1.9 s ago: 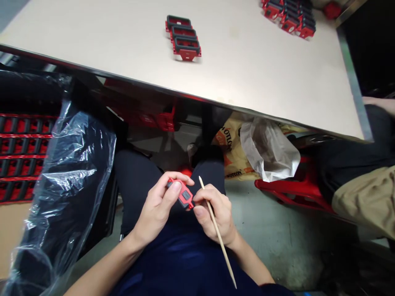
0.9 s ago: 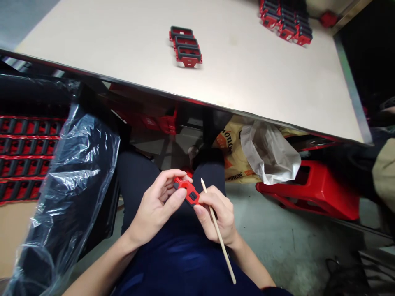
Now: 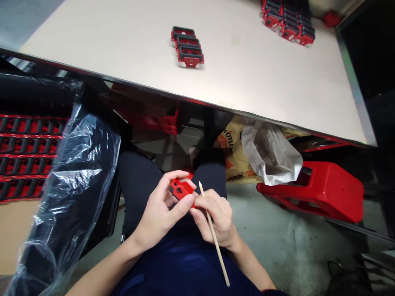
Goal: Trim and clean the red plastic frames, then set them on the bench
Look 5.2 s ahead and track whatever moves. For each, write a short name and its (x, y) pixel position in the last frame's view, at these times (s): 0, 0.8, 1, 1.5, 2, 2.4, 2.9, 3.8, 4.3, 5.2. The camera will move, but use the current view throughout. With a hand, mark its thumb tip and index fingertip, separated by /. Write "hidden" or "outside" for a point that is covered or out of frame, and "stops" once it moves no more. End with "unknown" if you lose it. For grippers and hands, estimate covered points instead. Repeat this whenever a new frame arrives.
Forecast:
pointed wooden stick: (214, 234) (219, 236) (214, 230) (227, 224) (221, 232) (223, 231) (224, 230) (223, 233) (222, 229) (215, 227)
red and black plastic frame: (182, 191) (184, 193) (182, 191) (190, 202) (189, 198) (190, 197) (191, 197) (192, 200) (190, 192) (186, 194)
left hand: (193, 193)/(187, 177) (167, 174)/(183, 175) (171, 179)/(193, 186) (194, 220)/(191, 181) (190, 212)/(191, 179) (190, 211)/(192, 180) (197, 214)/(195, 179) (194, 216)/(194, 180) (194, 212)/(189, 173) (185, 199)/(195, 183)
right hand: (193, 209)/(189, 208) (194, 207)/(192, 210) (196, 204)/(189, 204) (211, 196)/(200, 190) (201, 205)/(193, 203) (200, 198)/(196, 204) (201, 196)/(197, 204) (200, 201)/(194, 207) (198, 198)/(193, 202) (196, 200)/(186, 198)

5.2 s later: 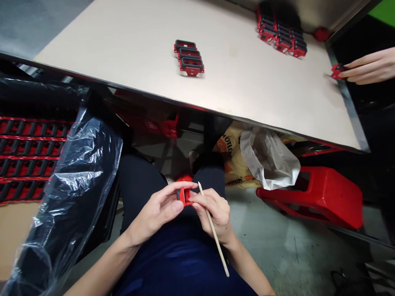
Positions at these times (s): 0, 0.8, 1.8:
pointed wooden stick: (214, 229) (204, 231) (182, 192)
red and black plastic frame: (186, 197) (173, 200) outside
left hand: (184, 201)/(195, 186) (170, 207)/(185, 188) outside
right hand: (196, 203)/(186, 201) (184, 205)/(175, 205) (170, 188)/(161, 191)

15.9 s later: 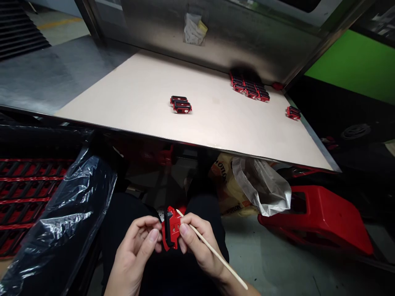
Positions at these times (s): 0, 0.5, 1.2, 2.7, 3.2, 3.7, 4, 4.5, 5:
pointed wooden stick: (212, 249) (209, 256) (207, 252) (206, 258) (200, 260) (211, 260) (212, 257) (211, 251) (210, 250)
red and black plastic frame: (172, 229) (170, 232) (169, 236) (168, 242) (167, 237) (170, 237) stops
left hand: (160, 224)/(158, 221) (162, 226)/(163, 213) (165, 220)/(167, 213) (172, 226)/(177, 252) (161, 242)/(169, 216) (171, 251)/(169, 214) (171, 251)/(170, 214) (175, 253)/(170, 214) (175, 254)/(170, 217)
right hand: (180, 225)/(176, 238) (176, 231)/(175, 245) (174, 232)/(176, 246) (174, 235)/(173, 252) (175, 242)/(166, 240) (182, 241)/(170, 242) (177, 239)/(172, 246) (175, 236)/(174, 246) (175, 234)/(176, 247)

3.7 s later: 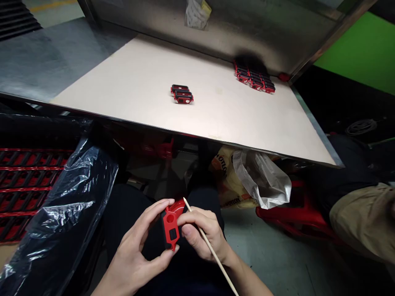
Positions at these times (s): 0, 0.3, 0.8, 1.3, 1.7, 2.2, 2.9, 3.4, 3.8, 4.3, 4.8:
pointed wooden stick: (211, 248) (213, 246) (211, 240) (211, 239) (211, 239) (212, 241) (206, 254) (209, 251) (210, 247) stops
left hand: (172, 239)/(170, 204) (171, 239)/(171, 204) (176, 241)/(171, 204) (176, 241)/(171, 206) (177, 240)/(171, 204) (171, 229)/(171, 237) (166, 213)/(166, 239) (162, 209)/(161, 240) stops
right hand: (183, 230)/(171, 230) (178, 227)/(173, 235) (176, 225)/(175, 235) (176, 223)/(177, 235) (176, 223)/(177, 236) (180, 217)/(183, 230) (173, 229)/(180, 239) (174, 226)/(180, 239) (176, 224)/(180, 238) stops

